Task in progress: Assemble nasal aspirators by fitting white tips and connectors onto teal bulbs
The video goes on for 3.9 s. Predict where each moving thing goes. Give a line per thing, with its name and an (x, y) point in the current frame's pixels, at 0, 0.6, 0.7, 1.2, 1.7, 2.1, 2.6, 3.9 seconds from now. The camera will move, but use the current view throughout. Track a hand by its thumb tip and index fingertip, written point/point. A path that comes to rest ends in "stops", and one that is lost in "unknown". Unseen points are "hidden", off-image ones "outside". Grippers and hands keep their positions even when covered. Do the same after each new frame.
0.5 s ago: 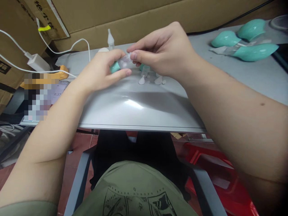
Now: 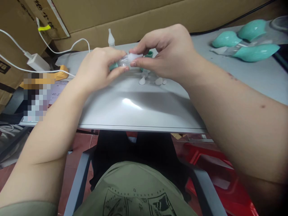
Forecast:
teal bulb with clear connector: (114, 65) (114, 66) (114, 66) (114, 70) (114, 71) (115, 71) (120, 70) (136, 59)
white nozzle tip: (134, 58) (132, 60) (132, 59) (130, 65) (130, 67) (129, 68) (131, 66) hidden
left hand: (125, 69)/(123, 68) (124, 70)/(121, 72) (123, 70)/(121, 72) (124, 74)/(118, 76) (123, 76)/(114, 80) (124, 76)/(114, 79) (125, 75)/(125, 73) (141, 60)/(137, 60)
right hand: (129, 62)/(128, 59) (129, 63)/(127, 63) (128, 63)/(127, 63) (128, 66)/(136, 72) (130, 67)/(139, 70) (129, 67)/(138, 71) (131, 67)/(141, 73) (135, 47)/(140, 55)

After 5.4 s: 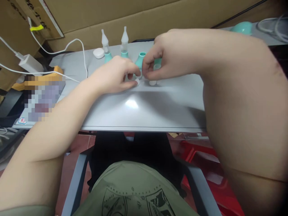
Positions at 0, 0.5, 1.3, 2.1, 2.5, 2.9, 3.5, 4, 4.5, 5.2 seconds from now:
white nozzle tip: (137, 81) (134, 83) (133, 54) (130, 49) (129, 51) (129, 53) (131, 53) (132, 56) (133, 57) (131, 74)
left hand: (133, 83)/(137, 81) (124, 83)/(125, 85) (132, 64)/(133, 53) (138, 60)/(130, 45) (138, 60)/(130, 48) (136, 62)/(129, 47) (131, 66)/(135, 45) (133, 66)/(132, 55) (133, 62)/(134, 58) (130, 78)/(132, 75)

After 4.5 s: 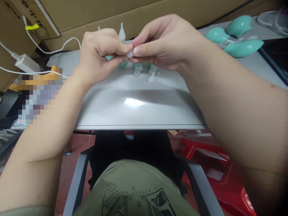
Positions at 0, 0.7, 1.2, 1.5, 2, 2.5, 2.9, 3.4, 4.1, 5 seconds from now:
white nozzle tip: (130, 54) (129, 72) (130, 82) stops
clear tube connector: (138, 68) (138, 68) (136, 66) (129, 55) (126, 57) (127, 56) (127, 50) (126, 47) (126, 47) (127, 50)
small clear ring: (137, 74) (137, 74) (137, 74) (137, 74) (137, 74) (134, 64) (130, 53) (130, 50) hidden hidden
left hand: (130, 59)/(131, 55) (128, 75)/(130, 72) (133, 78)/(129, 75) (137, 65)/(141, 53) (129, 65)/(134, 47) (132, 66)/(134, 51) (136, 56)/(134, 44) (131, 55)/(136, 42) (130, 50)/(131, 46) (135, 55)/(131, 53)
right hand: (125, 56)/(133, 46) (145, 58)/(136, 59) (142, 68)/(137, 68) (131, 57)/(128, 55) (150, 76)/(142, 74) unknown

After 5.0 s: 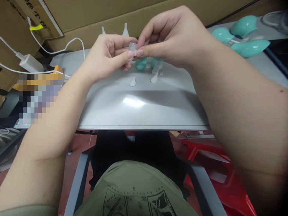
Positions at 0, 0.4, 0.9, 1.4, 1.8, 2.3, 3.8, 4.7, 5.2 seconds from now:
clear tube connector: (133, 50) (133, 52) (131, 57) (133, 51) (135, 45) (129, 52) (127, 49) (133, 47) (134, 47)
teal bulb: (141, 63) (141, 63) (141, 63) (141, 63) (141, 63) (141, 63) (129, 63) (119, 56) (119, 56)
left hand: (140, 55)/(136, 53) (135, 57)/(136, 60) (135, 53)/(138, 49) (138, 53)/(138, 49) (137, 48)/(138, 34) (131, 51)/(136, 34) (132, 74)/(129, 70) (127, 62)/(120, 63) (129, 65)/(125, 61)
right hand: (133, 58)/(136, 50) (127, 64)/(136, 46) (133, 63)/(124, 53) (131, 55)/(124, 51) (130, 48)/(124, 45) (131, 53)/(124, 52) (132, 55)/(124, 49) (135, 50)/(133, 48) (134, 49)/(133, 48)

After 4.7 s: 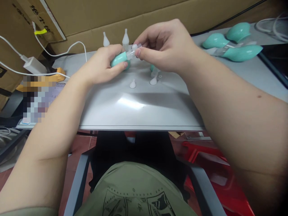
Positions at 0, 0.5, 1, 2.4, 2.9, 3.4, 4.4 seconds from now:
white nozzle tip: (133, 84) (133, 84) (133, 84) (133, 84) (133, 84) (133, 84) (140, 49)
clear tube connector: (133, 52) (134, 51) (133, 52) (133, 51) (134, 52) (125, 62) (125, 60)
teal bulb: (119, 60) (119, 60) (121, 60) (122, 59) (124, 60) (114, 65) (113, 64)
left hand: (127, 66)/(121, 66) (129, 68)/(125, 65) (129, 67)/(122, 67) (127, 65)/(125, 66) (129, 64)/(126, 67) (121, 69)/(116, 71) (131, 67)/(124, 69)
right hand: (135, 54)/(133, 53) (134, 53)/(133, 52) (132, 56)/(135, 51) (127, 56)/(134, 53) (128, 58)/(134, 55) (135, 66)/(139, 56) (140, 52)/(139, 48)

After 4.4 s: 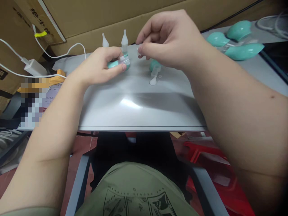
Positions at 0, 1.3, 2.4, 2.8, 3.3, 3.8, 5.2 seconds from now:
white nozzle tip: (140, 50) (133, 58) (134, 56) (135, 58) (135, 60) (134, 61) (132, 57)
left hand: (131, 67)/(123, 69) (129, 64)/(123, 68) (138, 63)/(121, 68) (135, 63)/(120, 68) (130, 67)/(120, 70) (130, 69)/(117, 70) (128, 63)/(124, 68)
right hand: (140, 52)/(138, 48) (126, 64)/(131, 57) (124, 62)/(134, 57) (129, 63)/(134, 59) (128, 65)/(133, 63) (128, 67)/(133, 64) (126, 63)/(131, 60)

